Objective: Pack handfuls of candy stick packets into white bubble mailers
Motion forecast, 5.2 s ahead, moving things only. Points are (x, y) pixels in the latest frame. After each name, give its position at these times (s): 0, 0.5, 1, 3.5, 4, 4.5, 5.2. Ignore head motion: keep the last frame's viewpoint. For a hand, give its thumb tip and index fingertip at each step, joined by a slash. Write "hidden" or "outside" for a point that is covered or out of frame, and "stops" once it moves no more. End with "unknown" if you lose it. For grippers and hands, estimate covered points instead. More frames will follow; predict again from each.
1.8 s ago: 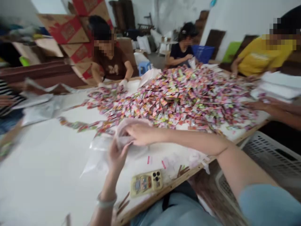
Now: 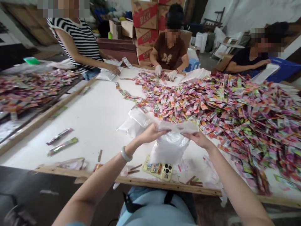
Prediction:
white bubble mailer: (170, 144) (171, 162) (117, 77) stops
wad of pale pink peel-off strips: (212, 173) (212, 173) (212, 173) (212, 173) (212, 173) (212, 173) (207, 166)
left hand: (169, 131)/(171, 131) (162, 140)/(168, 143) (155, 141)/(162, 144) (144, 115)/(140, 107) (159, 106)/(155, 99) (178, 110)/(175, 108) (181, 152)/(186, 147)
right hand: (183, 134)/(178, 130) (182, 145)/(180, 146) (185, 141)/(182, 144) (251, 131)/(262, 136) (219, 126)/(217, 125) (221, 117)/(219, 118) (207, 164)/(206, 163)

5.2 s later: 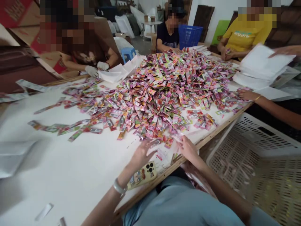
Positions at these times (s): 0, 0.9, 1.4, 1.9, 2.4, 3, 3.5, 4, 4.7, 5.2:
stack of white bubble mailers: hidden (201, 119) (201, 124) (117, 126) (97, 160) (100, 167) stops
handful of candy stick packets: hidden hidden hidden hidden hidden (181, 136) (174, 138) (157, 153) (159, 157) (155, 155)
left hand: (154, 149)/(156, 142) (165, 145)/(169, 142) (207, 128)/(208, 128) (111, 149)/(114, 149) (84, 167)/(92, 161) (163, 149)/(169, 139) (154, 146)/(156, 145) (161, 148)/(160, 151) (167, 159)/(163, 158) (163, 154)/(161, 156)
right hand: (178, 142)/(178, 140) (202, 160)/(206, 167) unknown

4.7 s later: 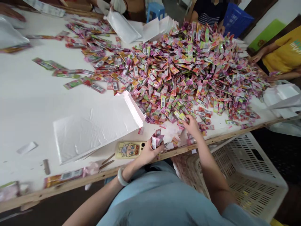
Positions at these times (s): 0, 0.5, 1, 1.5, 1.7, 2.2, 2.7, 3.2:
handful of candy stick packets: (157, 140) (154, 136) (153, 140) (157, 138) (160, 134) (153, 133) stops
left hand: (166, 146)/(160, 142) (162, 139)/(158, 139) (162, 141)/(160, 138) (167, 143)/(162, 145) (170, 139)/(164, 136) (163, 137)/(160, 135) (161, 134)/(158, 133) (163, 136)/(161, 135)
right hand: (183, 120)/(184, 118) (170, 117)/(172, 115) (171, 107)/(175, 107) (185, 111)/(183, 111) (172, 135)/(168, 133) (185, 135)/(181, 136) (196, 141)/(193, 128) (192, 124)/(191, 121)

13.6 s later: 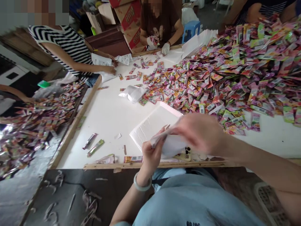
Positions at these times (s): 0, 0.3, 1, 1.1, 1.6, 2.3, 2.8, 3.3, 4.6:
white bubble mailer: (170, 142) (169, 135) (180, 141) (180, 141) (176, 142) (129, 111) stops
left hand: (163, 138)/(163, 144) (156, 129)/(158, 131) (162, 131)/(172, 133) (158, 130)/(172, 134) (171, 137)/(167, 134) (203, 123)/(202, 113) (192, 131)/(200, 120) (198, 134)/(202, 127) (197, 149)/(196, 147)
right hand: (180, 129)/(178, 130) (237, 142)/(230, 133) (191, 130)/(185, 134) (193, 130)/(189, 135) (189, 140)/(186, 126) (235, 131)/(231, 127) (231, 130)/(224, 123) unknown

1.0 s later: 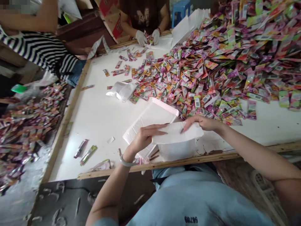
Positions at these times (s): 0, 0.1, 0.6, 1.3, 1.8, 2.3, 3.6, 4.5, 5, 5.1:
white bubble mailer: (177, 141) (177, 141) (173, 142) (117, 114) stops
handful of candy stick packets: hidden hidden hidden hidden hidden hidden (185, 145) (181, 145) (187, 136) (189, 138)
left hand: (156, 133)/(167, 134) (152, 132)/(167, 136) (167, 139)/(162, 135) (200, 118)/(198, 108) (189, 127)/(196, 114) (195, 131)/(199, 123) (195, 148)/(194, 145) (195, 148)/(189, 144) unknown
right hand: (188, 129)/(182, 133) (189, 128)/(186, 134) (186, 141)/(182, 125) (232, 122)/(227, 119) (228, 122)/(221, 115) unknown

